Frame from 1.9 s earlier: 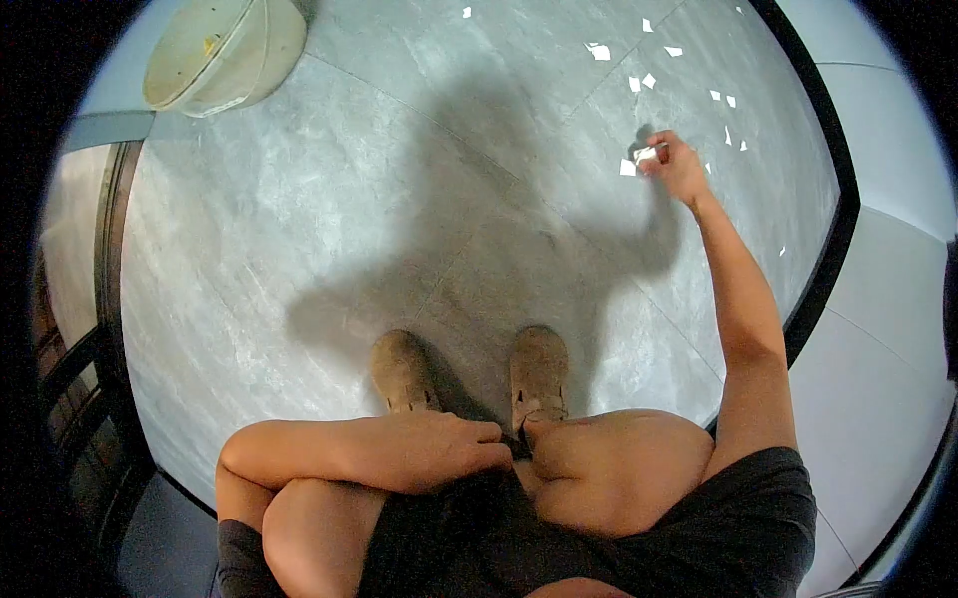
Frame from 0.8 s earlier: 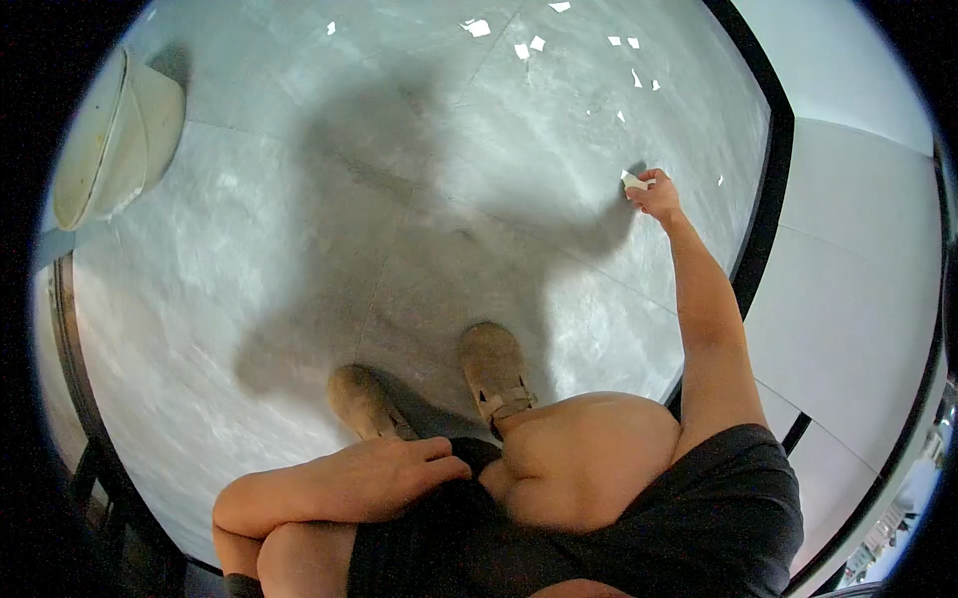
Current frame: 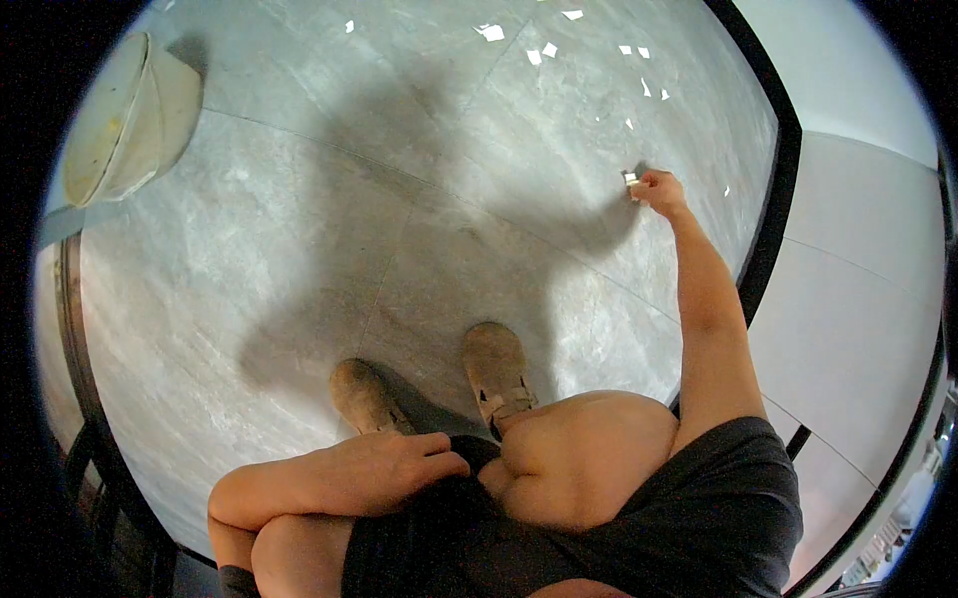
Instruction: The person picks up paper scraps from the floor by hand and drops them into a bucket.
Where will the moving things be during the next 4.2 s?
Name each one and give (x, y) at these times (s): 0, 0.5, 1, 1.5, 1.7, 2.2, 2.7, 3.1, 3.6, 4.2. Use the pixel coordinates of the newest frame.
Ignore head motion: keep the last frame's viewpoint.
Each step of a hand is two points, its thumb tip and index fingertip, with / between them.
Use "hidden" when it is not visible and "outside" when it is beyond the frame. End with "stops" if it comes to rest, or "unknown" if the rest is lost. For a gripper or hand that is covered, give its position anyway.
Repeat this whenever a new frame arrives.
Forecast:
bunch of white paper scraps: (633, 181) (641, 133) (630, 117) (633, 136) (630, 138) (605, 117) (577, 58) hidden hidden hidden
left hand: (427, 490)/(464, 471) (429, 496)/(466, 475) (428, 494)/(467, 475) (430, 494)/(468, 473) (434, 492)/(471, 471) (434, 495)/(471, 475) (442, 498)/(479, 481) (476, 492)/(490, 481) (456, 503)/(467, 491) (465, 496)/(500, 492)
right hand: (634, 191)/(640, 189) (634, 137)/(645, 127) (624, 123)/(636, 123) (631, 146)/(631, 131) (622, 148)/(625, 136) (599, 124)/(603, 115) (571, 56)/(569, 52) unknown

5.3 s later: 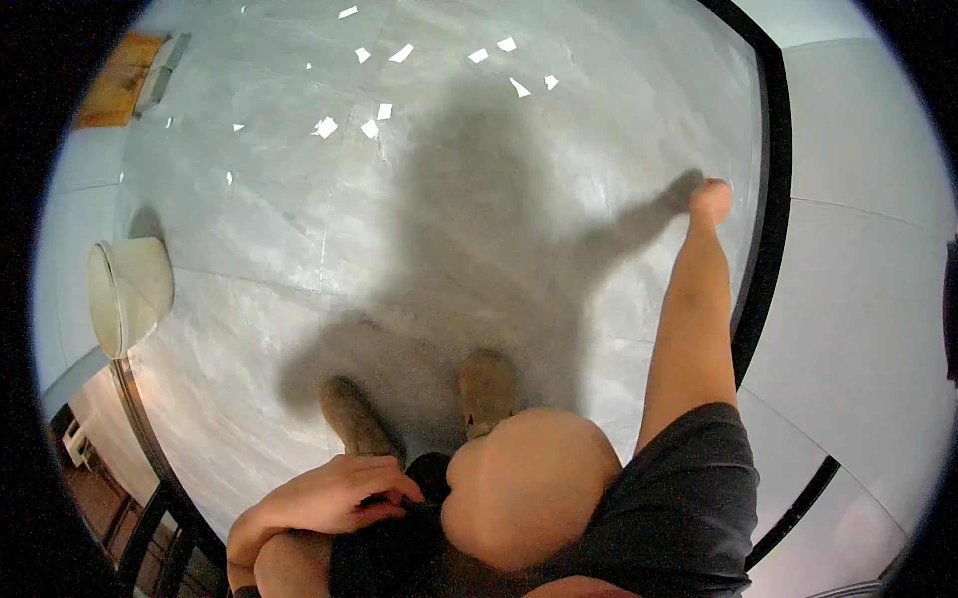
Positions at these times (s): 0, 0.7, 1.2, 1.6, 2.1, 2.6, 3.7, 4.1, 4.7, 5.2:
narrow white paper scrap: (519, 88) (519, 88) (519, 88) (519, 88) (514, 88) (518, 74) (524, 80) (504, 42) hidden hidden
white paper scrap: (479, 55) (479, 55) (479, 55) (479, 55) (479, 55) (479, 55) (479, 55) (479, 55) (476, 57) (506, 46)
left hand: (401, 513)/(416, 499) (370, 510)/(389, 498) (356, 516)/(376, 507) (348, 510)/(371, 495) (372, 526)/(398, 516) (370, 510)/(391, 495) (368, 504)/(387, 488) (367, 502)/(396, 487) (366, 499)/(382, 483) (364, 496)/(385, 479)
right hand: (706, 185)/(710, 183) (565, 49)/(574, 37) (542, 87)/(554, 87) (557, 74)/(564, 74) (518, 96)/(534, 89) (516, 78)/(525, 75) (523, 87)/(534, 86) (490, 45)/(500, 43) (477, 57)/(486, 53) (519, 30)/(525, 34)

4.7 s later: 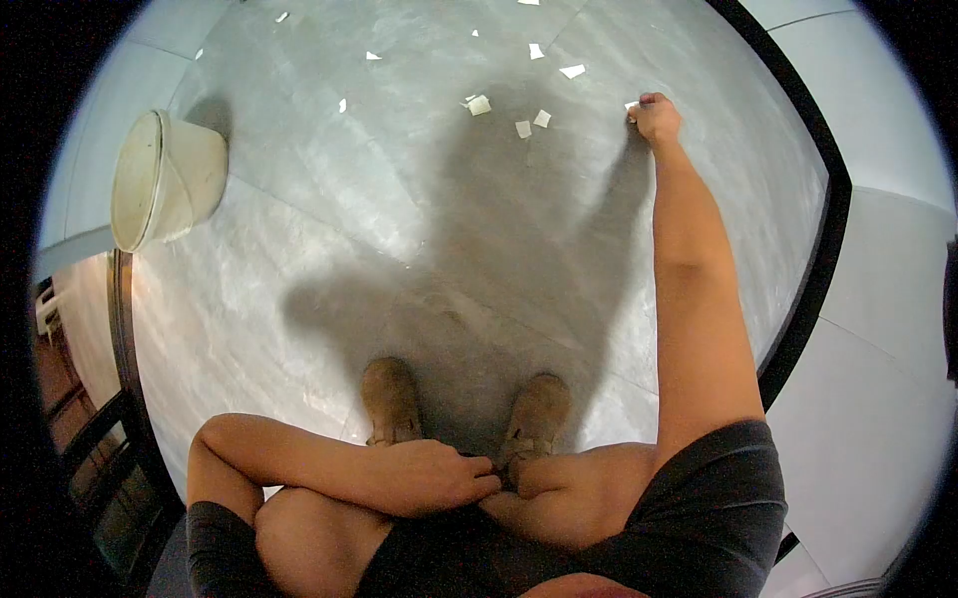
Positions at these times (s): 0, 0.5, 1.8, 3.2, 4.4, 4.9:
white paper scrap: (632, 106) (658, 108) (658, 108) hidden hidden hidden
white paper scrap: (542, 118) (542, 118) (542, 118) (542, 118) (569, 101) (565, 108)
left hand: (464, 501)/(483, 487) (459, 498)/(485, 484) (462, 503)/(482, 488) (455, 502)/(478, 485) (453, 505)/(469, 497) (460, 508)/(463, 498)
right hand: (633, 107)/(640, 106) (672, 98)/(674, 104) (684, 102)/(675, 102) (549, 106)/(558, 103) (550, 96)/(542, 98) (553, 80)/(555, 107)

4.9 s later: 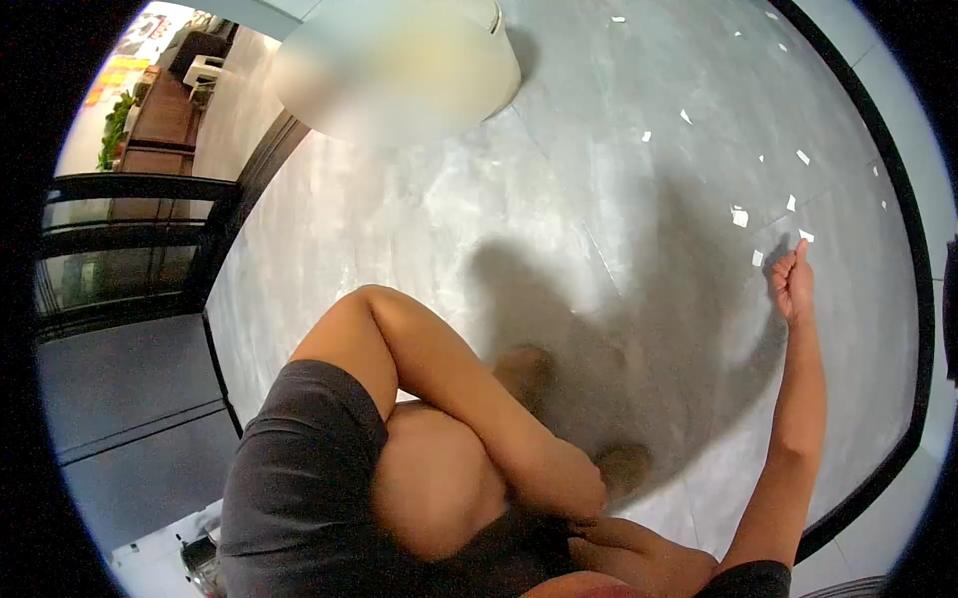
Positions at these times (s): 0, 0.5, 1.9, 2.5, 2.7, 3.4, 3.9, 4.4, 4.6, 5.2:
large white paper scrap: (739, 217) (739, 217) (738, 219) (732, 221) (738, 215) (750, 207) (765, 206) (748, 196) hidden hidden
left hand: (561, 518)/(566, 511) (564, 515)/(583, 515) (561, 508)/(579, 505) (562, 512)/(579, 510) (563, 510)/(582, 510) (565, 504)/(583, 502) (562, 494)/(583, 496) (558, 489)/(571, 497) (555, 495)/(562, 499) (594, 459)/(603, 465)
right hand: (802, 241)/(793, 261) (789, 251)/(780, 237) (741, 223)/(748, 225) (733, 227)/(743, 227) (733, 219)/(740, 223) (739, 205)/(744, 209) (749, 201)/(755, 208) (737, 198)/(743, 205) (766, 196)/(767, 207) (731, 203)/(733, 194)

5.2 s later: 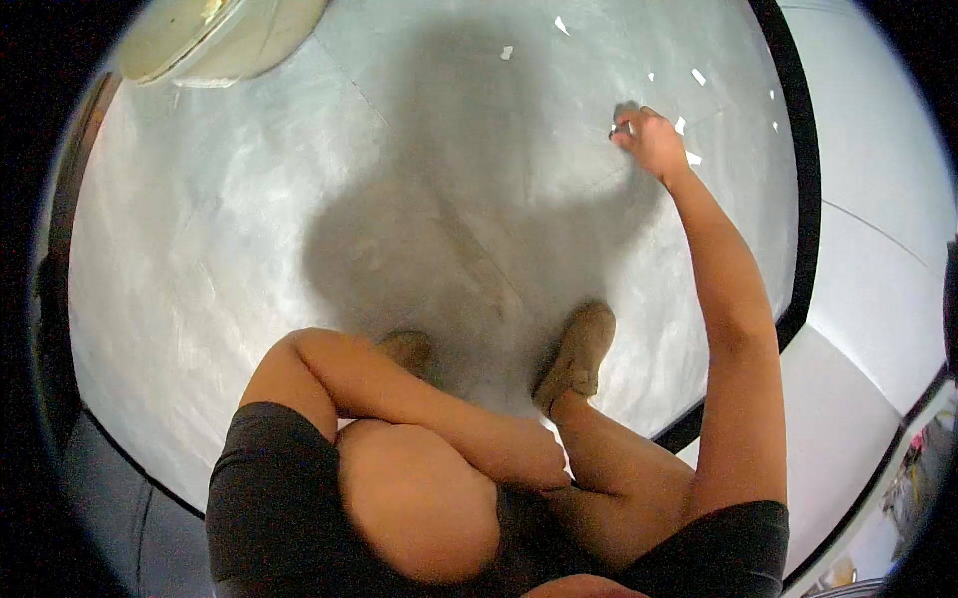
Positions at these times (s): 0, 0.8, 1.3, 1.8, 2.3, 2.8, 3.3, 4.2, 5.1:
white paper scrap: (693, 158) (693, 158) (693, 158) (693, 158) (693, 158) (679, 134) (563, 18) (560, 8) hidden
left hand: (535, 485)/(543, 483) (623, 455)/(623, 439) (574, 453)/(577, 437) (580, 438)/(582, 432) (579, 428)/(583, 415) (578, 426)/(585, 414) (579, 417)/(584, 413) (570, 418)/(575, 410) (564, 416)/(584, 412)
right hand: (620, 137)/(621, 125) outside unknown

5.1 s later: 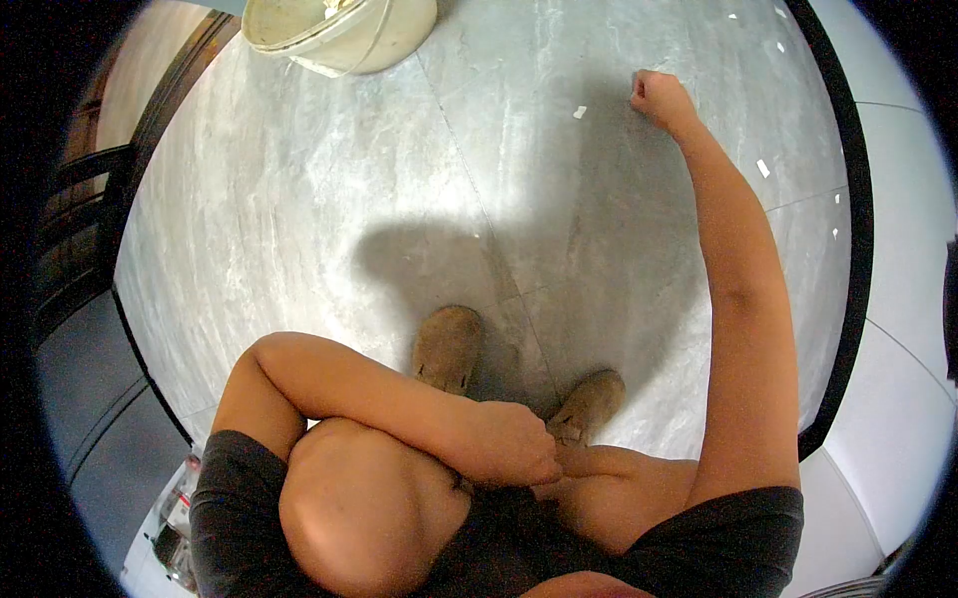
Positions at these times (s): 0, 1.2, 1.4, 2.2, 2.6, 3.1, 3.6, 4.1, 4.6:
white paper scrap: (733, 215) (733, 215) (733, 215) (733, 215) (733, 215) (768, 183) hidden hidden hidden
small white paper scrap: (579, 112) (696, 86) (728, 149) hidden hidden hidden hidden hidden hidden
rectangular white paper scrap: (763, 167) (763, 167) (763, 167) (763, 167) (763, 167) (763, 167) (759, 162) (735, 185) (747, 177)
left hand: (524, 473)/(546, 476) (522, 482)/(529, 476) (520, 481)/(528, 474) (529, 484)/(537, 477) (536, 485)/(545, 479) (543, 484)/(551, 477) (545, 473)/(559, 463) (536, 476)/(556, 468) (532, 477)/(544, 473)
right hand: (634, 96)/(641, 91) (688, 94)/(693, 92) (721, 151)/(727, 145) (753, 176)/(757, 177) (735, 219)/(742, 210) (763, 187)/(769, 187) (757, 168)/(760, 169) (737, 192)/(743, 183) (742, 179)/(749, 181)

